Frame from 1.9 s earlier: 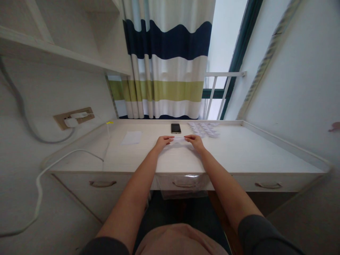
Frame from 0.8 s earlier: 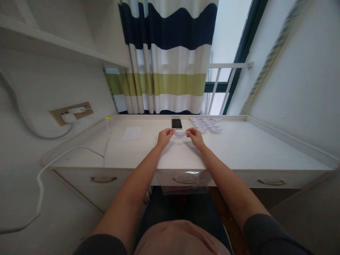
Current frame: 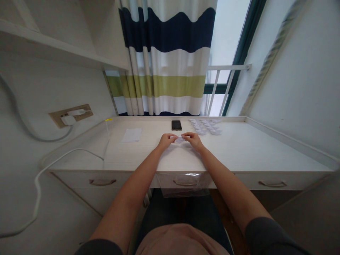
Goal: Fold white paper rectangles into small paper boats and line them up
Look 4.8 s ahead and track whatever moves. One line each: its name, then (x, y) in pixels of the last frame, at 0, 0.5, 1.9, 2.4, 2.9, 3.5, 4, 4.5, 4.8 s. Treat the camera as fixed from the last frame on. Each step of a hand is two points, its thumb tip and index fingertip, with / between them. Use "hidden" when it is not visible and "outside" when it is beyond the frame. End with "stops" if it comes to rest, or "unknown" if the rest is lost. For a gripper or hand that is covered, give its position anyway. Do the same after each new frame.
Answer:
right hand: (182, 137)/(181, 136) (183, 137)/(182, 138) (183, 135)/(182, 136) (186, 133)/(188, 139) (188, 130)/(187, 132) (187, 131)/(185, 134) (182, 139)/(182, 132) stops

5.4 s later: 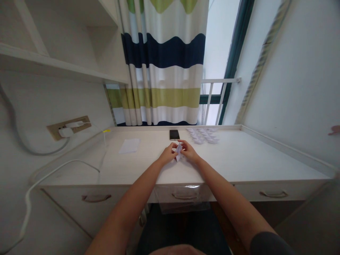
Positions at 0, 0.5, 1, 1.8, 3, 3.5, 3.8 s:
left hand: (178, 153)/(178, 148) (178, 152)/(178, 145) (176, 151)/(179, 147) (175, 149)/(176, 144) (179, 148)/(176, 145) stops
right hand: (180, 152)/(178, 142) (179, 150)/(178, 150) (180, 149)/(177, 147) (182, 148)/(178, 143) (178, 146)/(178, 145) (180, 145)/(181, 148) (180, 144)/(181, 147)

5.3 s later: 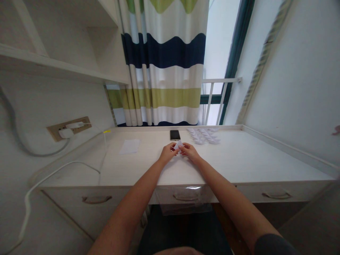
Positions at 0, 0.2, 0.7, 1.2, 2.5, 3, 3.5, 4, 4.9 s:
left hand: (180, 150)/(180, 147) (180, 150)/(179, 147) (178, 151)/(178, 149) (179, 152)/(178, 150) (176, 147)/(174, 145) (178, 147)/(177, 148) (176, 145)/(177, 147) (177, 147)/(178, 145) (176, 145)/(175, 140)

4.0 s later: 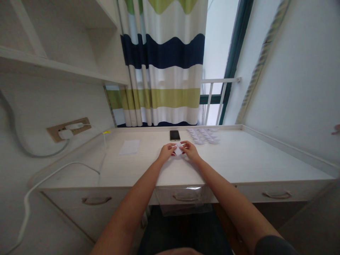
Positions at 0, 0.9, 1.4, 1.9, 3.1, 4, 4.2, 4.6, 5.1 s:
left hand: (177, 147)/(178, 146) (175, 145)/(175, 140) (175, 144)/(174, 139) (176, 145)/(176, 144) (175, 146)/(175, 147) (177, 145)/(174, 144) (177, 146)/(174, 145) (179, 149)/(176, 147) (179, 147)/(176, 147)

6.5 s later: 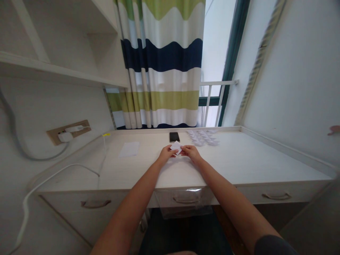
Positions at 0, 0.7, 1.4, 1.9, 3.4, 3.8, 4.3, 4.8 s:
left hand: (179, 151)/(177, 148) (176, 149)/(173, 142) (176, 150)/(176, 146) (175, 148)/(175, 146) (174, 149)/(175, 148) (177, 152)/(177, 148) stops

